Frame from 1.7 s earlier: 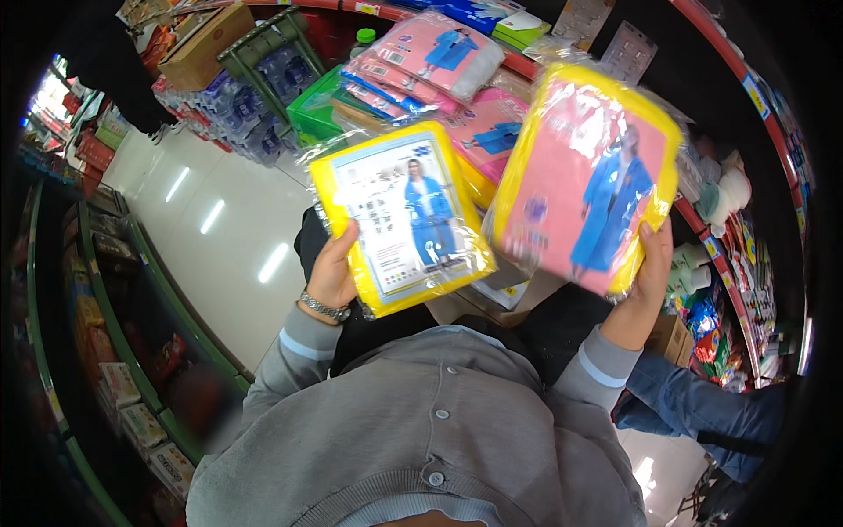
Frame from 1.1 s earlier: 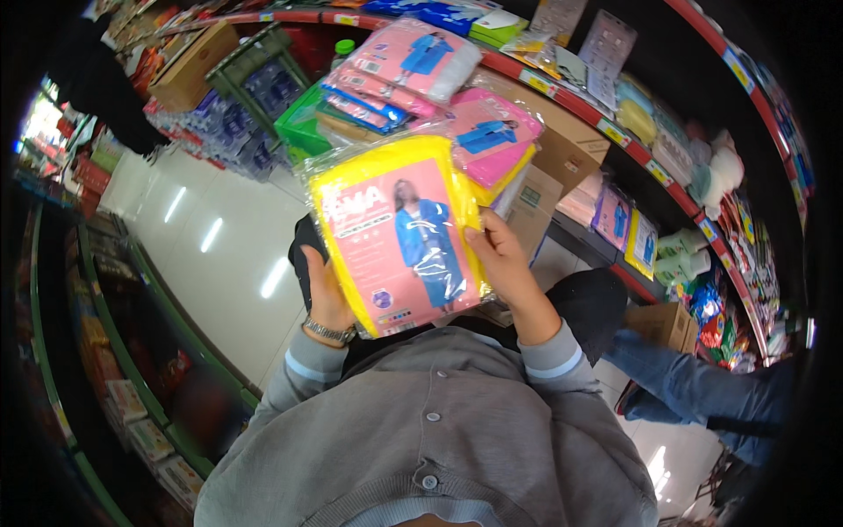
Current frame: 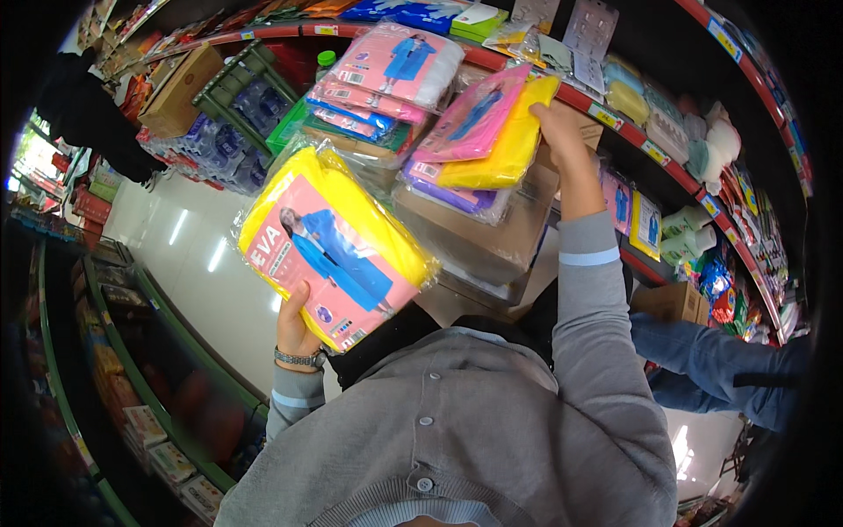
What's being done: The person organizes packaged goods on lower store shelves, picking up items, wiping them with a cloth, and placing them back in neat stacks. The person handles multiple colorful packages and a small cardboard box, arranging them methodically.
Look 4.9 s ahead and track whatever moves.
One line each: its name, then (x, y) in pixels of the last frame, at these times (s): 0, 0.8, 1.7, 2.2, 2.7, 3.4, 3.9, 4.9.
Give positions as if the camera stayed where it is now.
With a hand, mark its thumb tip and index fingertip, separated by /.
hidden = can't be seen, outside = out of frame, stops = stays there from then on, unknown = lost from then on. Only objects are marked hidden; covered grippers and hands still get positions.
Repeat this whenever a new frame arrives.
yellow raincoat pack with white label: hidden hidden hidden hidden (527, 157) (513, 157) (534, 91) hidden
yellow raincoat pack with pink label: (335, 248) (372, 221) (415, 192) (440, 176) (532, 202) (517, 184) (533, 112) hidden
yellow raincoat pack with pink label: (507, 145) (501, 212) (445, 230) (453, 279) (525, 243) (523, 218) (486, 159) (654, 256)
left hand: (305, 285)/(309, 262) (395, 245)/(391, 216) (410, 235)/(424, 209) (360, 267)/(396, 235) (501, 259)/(486, 211) (502, 244)/(497, 210) (459, 174)/(456, 153) (597, 238)/(593, 229)
right hand: (532, 106)/(525, 108) (591, 197)/(578, 167) (515, 224)/(518, 176) (519, 262)/(512, 222) (550, 254)/(573, 196) (546, 232)/(558, 197) (587, 244)/(615, 205) (661, 293)/(658, 284)

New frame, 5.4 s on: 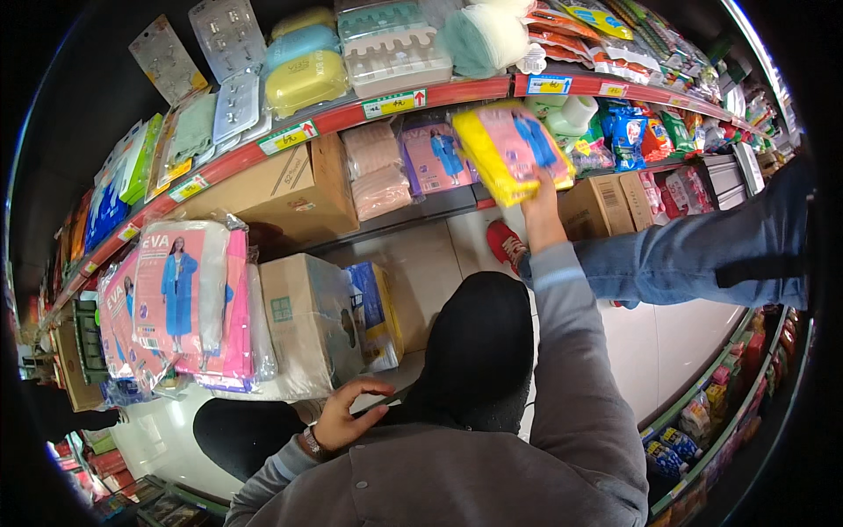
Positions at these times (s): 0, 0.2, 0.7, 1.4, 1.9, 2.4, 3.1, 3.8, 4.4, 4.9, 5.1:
yellow raincoat pack with pink label: (514, 149) (512, 130) (509, 139) (492, 144) stops
white raincoat pack with pink label: (180, 287) (180, 287) (180, 287) (180, 287) (185, 280) (178, 282) (156, 145) (120, 199) stops
pink raincoat pack: (134, 327) (134, 327) (134, 327) (134, 327) (134, 327) (134, 327) (134, 327) (139, 331) (212, 335) (238, 311) (251, 289)
pink raincoat pack: (234, 323) (234, 323) (234, 323) (234, 323) (234, 323) (234, 323) (234, 323) (214, 308) (266, 353) (271, 367) (263, 352)
left hand: (382, 409)/(387, 390) (377, 409)/(380, 388) (382, 417)/(386, 391) (349, 421)/(350, 401) (235, 405)/(240, 398) (221, 417)/(225, 408) (223, 418)/(227, 407) (156, 370)/(160, 363) (189, 391)/(188, 384) (175, 395)/(190, 406) (157, 396)/(164, 401)
right hand: (533, 164)/(532, 159) (522, 137)/(522, 134) (520, 157)/(524, 158) (462, 161)/(456, 158) (230, 287)/(228, 270) (209, 273)/(214, 250) (240, 83)/(251, 85) (231, 294)/(236, 271) (260, 292)/(253, 286) (257, 312)/(258, 288) (281, 293)/(277, 276)

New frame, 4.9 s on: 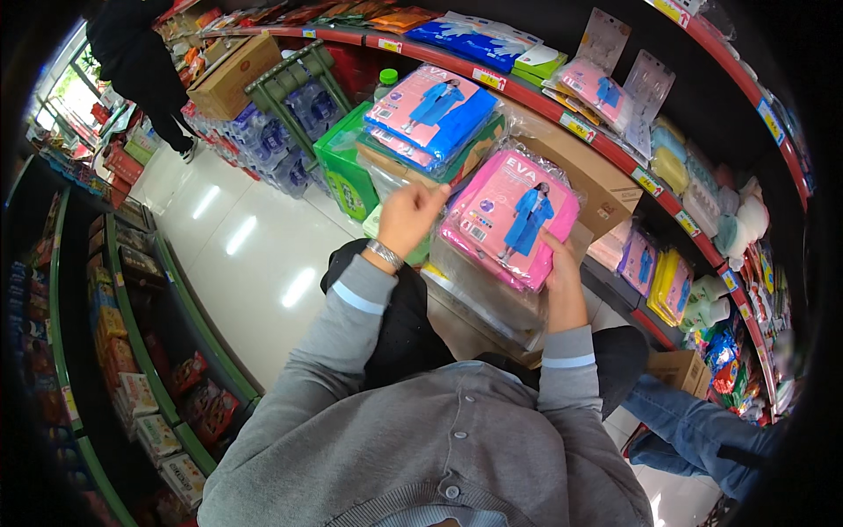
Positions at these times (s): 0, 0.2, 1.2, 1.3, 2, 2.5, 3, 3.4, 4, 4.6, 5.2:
pink raincoat pack: (516, 211) (544, 212) (528, 165) (510, 160) (408, 197) (410, 202) (468, 223) (473, 236) hidden hidden (607, 219)
pink raincoat pack: (501, 263) (511, 250) hidden hidden (441, 165) (434, 168) (528, 218) (523, 262) hidden hidden (614, 235)
purple raincoat pack: (464, 244) (464, 244) (464, 244) (464, 244) (520, 198) (522, 194) (628, 240) (638, 241) (502, 250) (506, 257) (540, 246)
white raincoat pack with pink label: (529, 257) (529, 257) (529, 257) (529, 257) (531, 250) (555, 234) (582, 215) (594, 216) hidden hidden (592, 208)
left hand: (447, 193)/(429, 212) (424, 174)/(414, 183) (512, 184)/(505, 163) (492, 174)/(486, 153) (383, 195)/(412, 180) (373, 197)/(401, 181) (428, 211)/(442, 200) (450, 224)/(458, 217) (454, 212)/(473, 219) (479, 253)/(482, 239) (496, 249)/(518, 244)
right hand: (544, 227)/(547, 217) (575, 237)/(570, 226) (561, 190)/(575, 165) (586, 184)/(579, 166) (535, 227)/(536, 226) (519, 223)/(541, 203) (638, 281)/(654, 256) (637, 288)/(645, 257) (538, 280)/(549, 242) (530, 293)/(548, 252) (663, 296)/(646, 259)

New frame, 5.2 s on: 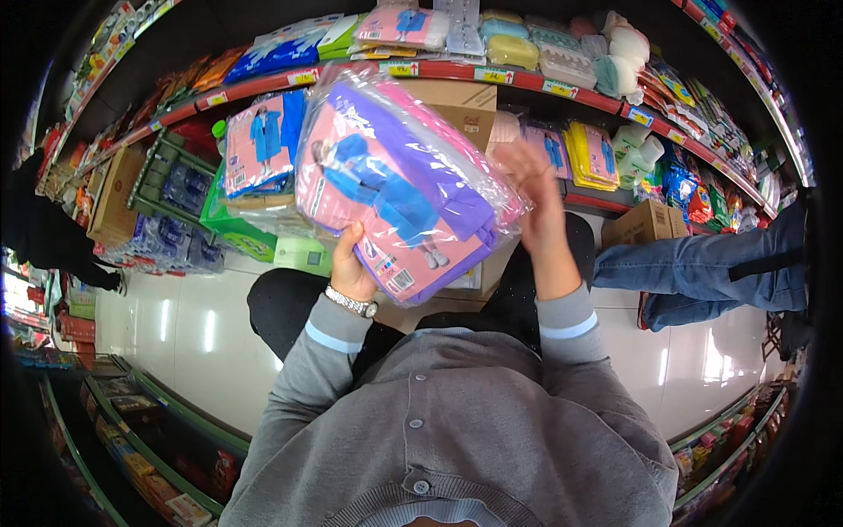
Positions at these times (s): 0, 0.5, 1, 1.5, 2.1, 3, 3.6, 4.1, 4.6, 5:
pink raincoat pack: (441, 132) (396, 106) (486, 158) (531, 190) (531, 195) (530, 203) (335, 126) (373, 129) (407, 133) (431, 137)
pink raincoat pack: (461, 142) hidden hidden hidden hidden (523, 205) hidden hidden hidden (445, 142)
purple raincoat pack: (393, 195) (391, 190) (512, 193) (570, 182) (554, 147) (572, 190) (414, 153) (443, 183) (548, 162) (543, 150)
white raincoat pack with pink label: (419, 132) (394, 124) (439, 146) hidden hidden (543, 201) (350, 136) (351, 134) (401, 177) (394, 202)
left hand: (354, 222)/(379, 205) (375, 225)/(370, 206) (497, 231)/(485, 210) (491, 263)/(493, 245) (458, 250)/(466, 230) (461, 216)/(464, 213) (373, 183)/(380, 169) (363, 175)/(375, 161) (384, 190)/(372, 178) (389, 193)/(371, 186)
right hand: (548, 168)/(513, 144) (447, 229)/(460, 189) (539, 238)/(533, 222) (582, 199)/(581, 197) (563, 154)/(562, 157) (584, 216)/(571, 210) (463, 193)/(477, 179) (496, 196)/(484, 188) (560, 185)/(558, 181) (556, 168)/(564, 173)

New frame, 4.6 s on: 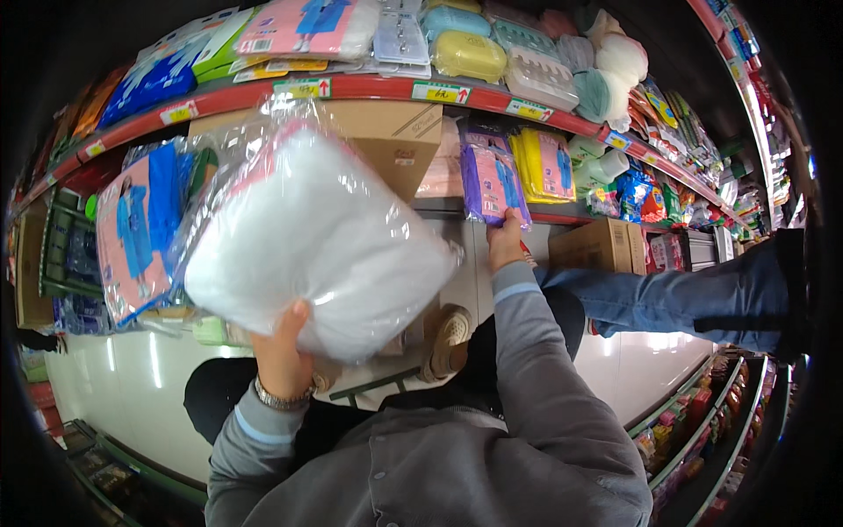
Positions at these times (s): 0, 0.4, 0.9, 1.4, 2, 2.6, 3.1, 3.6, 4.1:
pink raincoat pack: (317, 197) (349, 191) (358, 191) (378, 188) (371, 366) (319, 307) (332, 393) (376, 363) (302, 326)
pink raincoat pack: hidden (368, 198) (375, 198) (402, 181) hidden hidden hidden (372, 315) (291, 281)
purple raincoat pack: (494, 178) (486, 159) (488, 157) (478, 168) stops
white raincoat pack with pink label: (316, 250) (321, 257) (323, 249) (321, 255) (309, 271) (446, 251) (324, 308) (404, 374) (333, 361)
left hand: (295, 307)/(277, 274) (302, 304)/(279, 276) (296, 296)/(282, 267) (280, 309)/(300, 272) (289, 294)/(294, 264) (300, 293)/(302, 277) (276, 301)/(292, 280) (327, 388)/(294, 341) (302, 375)/(272, 331)
right hand: (509, 206)/(506, 200) (501, 180)/(511, 185) (467, 174)/(479, 159) (485, 242)/(469, 213) (418, 291)/(409, 266) (509, 279)/(523, 249) (338, 374)/(323, 365) (407, 327)/(431, 257) (371, 371)/(375, 317)

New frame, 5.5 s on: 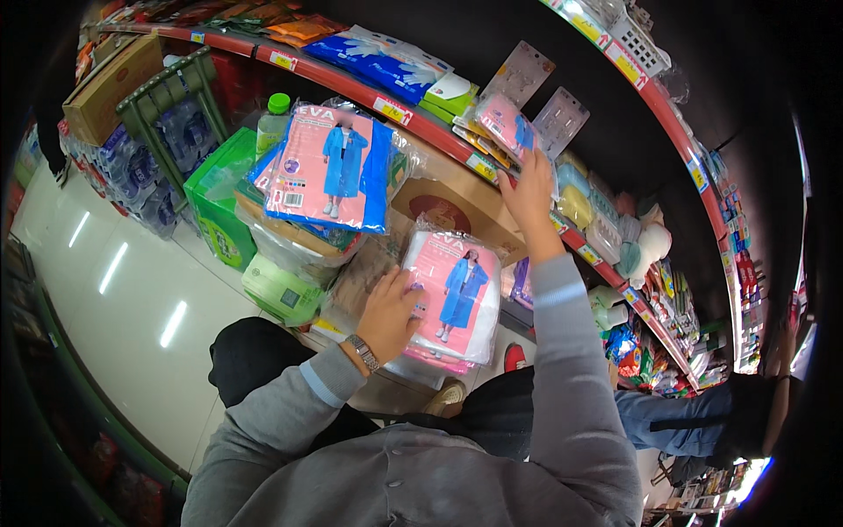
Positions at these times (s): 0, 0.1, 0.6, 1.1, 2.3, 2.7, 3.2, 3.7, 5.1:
white raincoat pack with pink label: (508, 128) (504, 124) (551, 124) (448, 290) (433, 322) (433, 322) (433, 322) (433, 322) hidden
blue raincoat pack: (332, 167) (332, 167) (332, 167) (332, 167) (581, 253) (475, 277) (510, 315) (475, 348) (561, 256)
blue raincoat pack: (265, 169) (265, 169) (265, 169) (265, 169) (325, 171) (331, 183) (463, 271) (477, 276) (494, 291)
left hand: (416, 321)/(423, 295) (418, 321)/(424, 295) (422, 320)/(426, 291) (395, 269)/(383, 250) (296, 187)/(268, 169) (298, 193)/(294, 179) (426, 285)/(417, 265) (443, 297)/(425, 249) (409, 266)/(432, 235)
right hand: (500, 178)/(525, 150) (504, 160)/(518, 133) (571, 171)/(578, 143) (448, 341)/(458, 299) (591, 300)/(565, 266) (508, 302)/(506, 303) (524, 295)/(503, 294) (498, 311)/(514, 279) (504, 345)/(524, 311)

